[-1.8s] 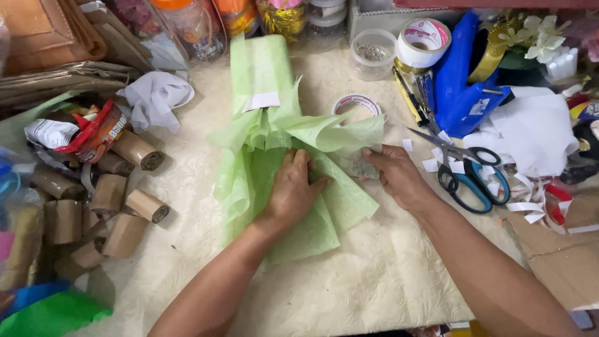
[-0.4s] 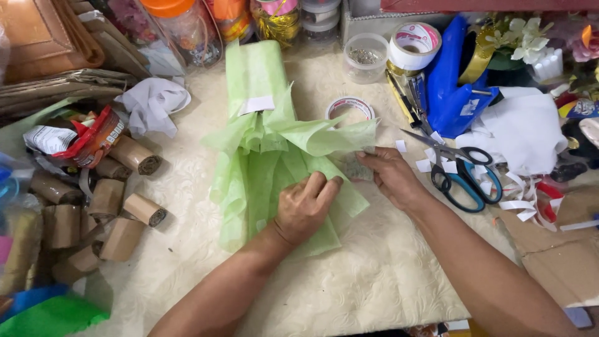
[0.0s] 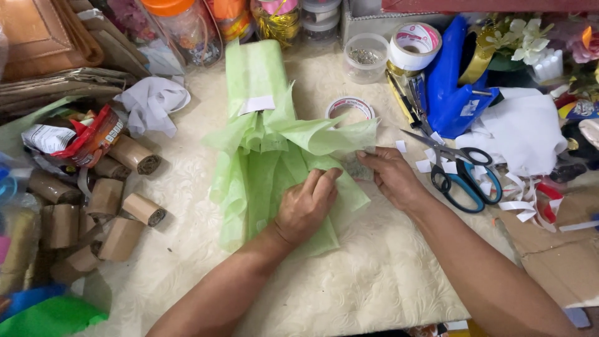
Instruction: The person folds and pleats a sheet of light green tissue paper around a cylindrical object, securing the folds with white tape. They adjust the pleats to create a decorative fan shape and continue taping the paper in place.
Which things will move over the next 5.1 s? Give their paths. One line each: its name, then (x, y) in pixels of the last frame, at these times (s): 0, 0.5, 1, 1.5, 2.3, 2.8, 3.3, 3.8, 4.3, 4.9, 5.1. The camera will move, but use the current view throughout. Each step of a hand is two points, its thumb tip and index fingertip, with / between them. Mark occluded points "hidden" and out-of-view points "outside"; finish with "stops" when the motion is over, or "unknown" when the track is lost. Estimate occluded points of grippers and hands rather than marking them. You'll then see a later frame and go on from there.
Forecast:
left hand: (332, 185)/(336, 171) (341, 194)/(339, 161) (346, 191)/(342, 161) (351, 193)/(344, 162) (359, 203)/(355, 172) (357, 201)/(356, 168) (354, 205)/(354, 168) (346, 194)/(339, 165) (344, 195)/(341, 157) (261, 184)/(224, 151) (244, 198)/(185, 139)
right hand: (350, 149)/(344, 154) (350, 146)/(341, 148) (352, 144)/(341, 148) (355, 146)/(345, 143) (358, 146)/(345, 148) (355, 157)/(347, 169) (351, 178)/(361, 190) (355, 161)/(360, 179) (337, 176)/(357, 188) (382, 151)/(383, 153) (357, 196)/(351, 192)

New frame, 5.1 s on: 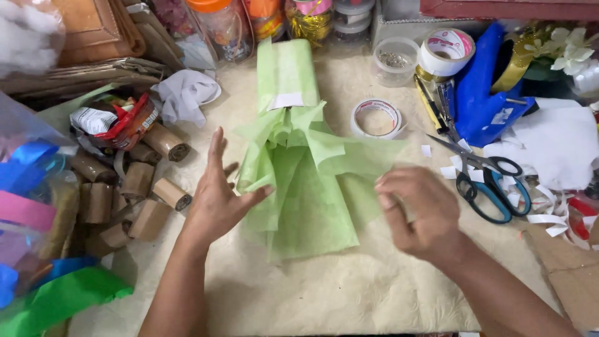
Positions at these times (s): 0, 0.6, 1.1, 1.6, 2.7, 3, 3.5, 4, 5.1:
left hand: (271, 189)/(218, 129) (257, 172)/(274, 175) (240, 173)/(253, 172) (249, 189)/(251, 161) (248, 208)/(229, 147) (241, 206)/(239, 155) (228, 191)/(237, 162) (242, 177)/(244, 162) (236, 192)/(244, 157)
right hand: (385, 194)/(378, 190) (316, 212)/(299, 208) (326, 208)/(308, 208) (301, 233)/(285, 226) (332, 230)/(317, 212) (310, 229)/(297, 205) (307, 234)/(290, 213) (294, 229)/(287, 211) (325, 251)/(315, 218)

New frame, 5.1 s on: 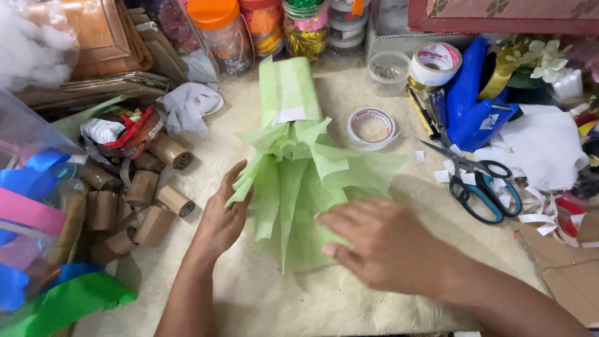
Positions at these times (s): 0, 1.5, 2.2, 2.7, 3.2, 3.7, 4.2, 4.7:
thin white tape roll: (372, 128) (433, 250) (397, 261) (397, 264) (401, 269) (397, 266) (389, 263) (392, 274)
black-handled scissors: (465, 164) (465, 164) (465, 163) (458, 162) (485, 157) (472, 231) (462, 274) (451, 281)
left hand: (239, 197)/(247, 164) (382, 300)/(365, 246) (399, 280)/(388, 225) (397, 268)/(393, 233) (399, 276)/(392, 253) (398, 271)/(402, 241) (390, 266)/(394, 238) (389, 279)/(397, 251)
right hand: (326, 250)/(316, 220) (472, 277)/(456, 257) (466, 188)/(483, 159) (456, 183)/(475, 169) (493, 185)/(509, 176) (487, 263)/(472, 226) (491, 298)/(456, 276) (476, 294)/(454, 290)

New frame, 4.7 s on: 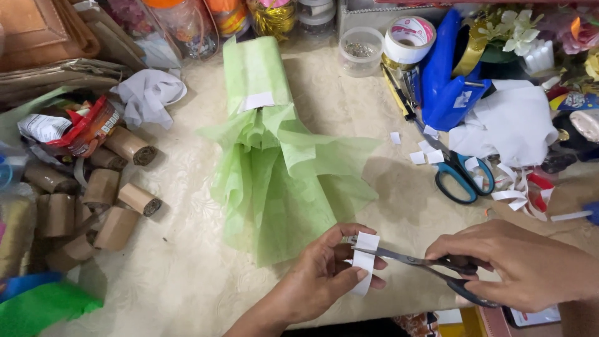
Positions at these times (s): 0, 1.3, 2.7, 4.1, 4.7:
thin white tape roll: (363, 264) (365, 266) (408, 206) (386, 166) (386, 166)
black-handled scissors: (426, 264) (428, 261) (483, 191) (438, 148) (438, 148)
small white tape piece: hidden (371, 243) (408, 180) (357, 255) (270, 240)
left hand: (363, 268)/(371, 238) (366, 272)/(376, 238) (414, 198)/(414, 179) (355, 294)/(348, 251) (255, 223)/(242, 199)
right hand: (450, 276)/(429, 272) (457, 274)/(433, 264) (496, 216)/(500, 191) (358, 253)/(356, 257) (281, 246)/(273, 237)

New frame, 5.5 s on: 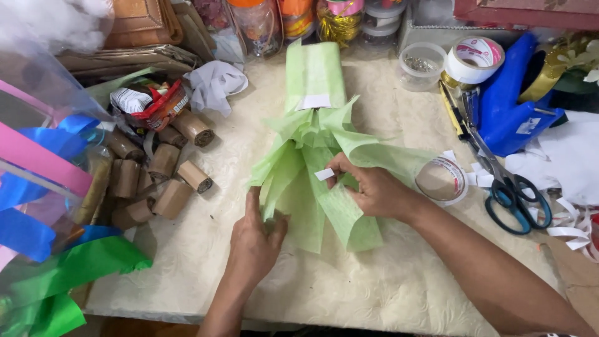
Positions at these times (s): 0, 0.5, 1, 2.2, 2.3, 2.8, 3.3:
small white tape piece: (324, 174) (321, 176) (299, 176) (276, 150) (280, 151) (299, 152) (284, 180)
left hand: (284, 218)/(264, 188) (272, 215)/(262, 201) (235, 195)/(259, 188) (263, 194)/(268, 190) (261, 191)/(266, 186) (257, 202)/(246, 154) (258, 202)/(240, 160)
right hand: (349, 191)/(327, 175) (351, 192)/(329, 184) (328, 191)/(302, 175) (289, 178)/(276, 148) (293, 176)/(280, 149) (307, 164)/(298, 157) (287, 178)/(288, 178)

